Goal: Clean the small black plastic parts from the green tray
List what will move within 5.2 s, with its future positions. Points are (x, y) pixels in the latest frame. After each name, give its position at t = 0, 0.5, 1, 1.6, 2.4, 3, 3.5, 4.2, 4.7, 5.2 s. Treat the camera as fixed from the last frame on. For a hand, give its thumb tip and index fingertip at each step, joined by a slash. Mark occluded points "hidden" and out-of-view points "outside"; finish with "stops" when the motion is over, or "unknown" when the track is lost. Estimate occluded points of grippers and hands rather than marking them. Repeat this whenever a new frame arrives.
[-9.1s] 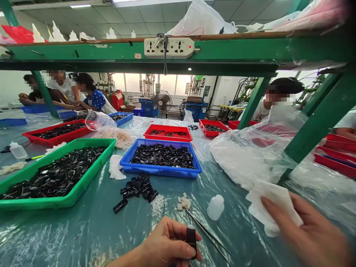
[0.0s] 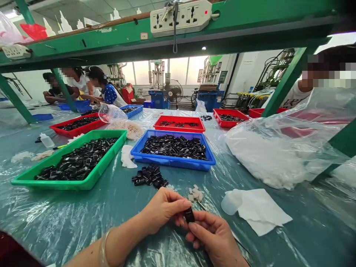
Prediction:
small translucent squeeze bottle: (231, 202) (231, 202) (231, 202) (231, 202) (218, 215) (218, 221) (220, 224) (223, 225) (227, 207) (227, 192)
small black plastic shell: (189, 214) (189, 213) (189, 214) (195, 222) (200, 238) (201, 245) stops
left hand: (193, 201)/(189, 213) (195, 207)/(192, 221) (198, 220)/(203, 215) (202, 230)/(207, 226) (211, 253)/(205, 257) (208, 259)/(187, 252) (208, 260)/(201, 265) (211, 258)/(211, 265) (206, 257)/(214, 248) (206, 258)/(215, 246)
right hand: (186, 220)/(184, 218) (185, 221)/(186, 221) (186, 216)/(183, 214) (233, 207)/(240, 184) (230, 211)/(206, 200) (226, 223)/(206, 213) (223, 224)/(207, 217) (224, 229)/(207, 219) (234, 204)/(219, 186) (221, 194)/(221, 181)

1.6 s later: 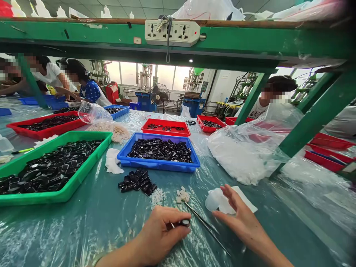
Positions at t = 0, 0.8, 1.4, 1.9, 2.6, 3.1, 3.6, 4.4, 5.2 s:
small translucent squeeze bottle: (214, 200) (205, 212) (206, 218) (207, 221) (210, 221) (212, 204) (210, 191) (207, 217) (207, 219)
small black plastic shell: (184, 222) (190, 236) (190, 244) (190, 244) (190, 243) (190, 245) (189, 244) (188, 239) (190, 239)
left hand: (191, 229)/(195, 225) (199, 249)/(194, 254) (197, 255)/(178, 252) (197, 256)/(190, 262) (199, 254)/(199, 260) (195, 254)/(201, 244) (195, 255)/(202, 242) (199, 254)/(192, 261) (200, 255)/(198, 263)
right hand: (215, 204)/(221, 183) (214, 208)/(195, 200) (212, 218)/(195, 212) (210, 220)/(197, 216) (211, 225)/(196, 218) (217, 202)/(205, 186) (206, 193)/(205, 182) (215, 214)/(198, 208) (218, 214)/(199, 210)

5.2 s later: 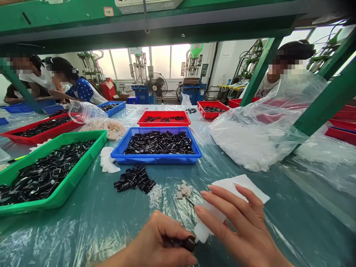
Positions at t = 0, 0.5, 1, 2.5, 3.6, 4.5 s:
small translucent squeeze bottle: (208, 221) (214, 184) (212, 186) (209, 183) stops
small black plastic shell: (189, 243) (190, 256) (190, 257) (172, 204) (186, 225) (185, 227)
small white plastic insert: hidden hidden hidden hidden (191, 212) (185, 219)
left hand: (201, 263)/outside outside/(206, 251) outside/(207, 252) (183, 210)/(182, 212) (191, 237)/(195, 238) (190, 236)/(193, 243)
right hand: (221, 214)/(198, 211) (208, 186)/(208, 176) (206, 188)/(205, 175) (210, 197)/(199, 188) (191, 212)/(190, 207) (187, 224)/(181, 231)

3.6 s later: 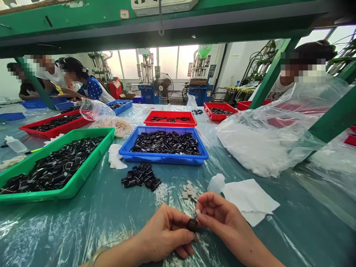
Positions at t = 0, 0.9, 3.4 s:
small white plastic insert: (198, 212) (192, 218) (193, 225)
left hand: (198, 237)/(201, 239) (196, 236)/(199, 244) (197, 242)/(192, 246)
right hand: (198, 213)/(196, 207) (194, 223)/(188, 230) (196, 220)/(198, 232)

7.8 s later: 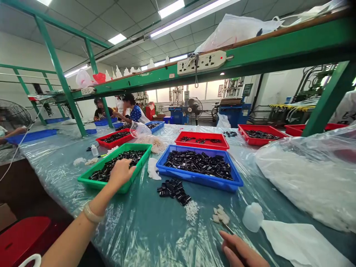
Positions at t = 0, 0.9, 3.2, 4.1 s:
small translucent squeeze bottle: (253, 217) (253, 217) (255, 217) (252, 239)
small black plastic shell: hidden (183, 197) (229, 241) (235, 259)
left hand: (138, 166)/(137, 164) (178, 200)/(185, 195) (243, 253)/(233, 252) outside

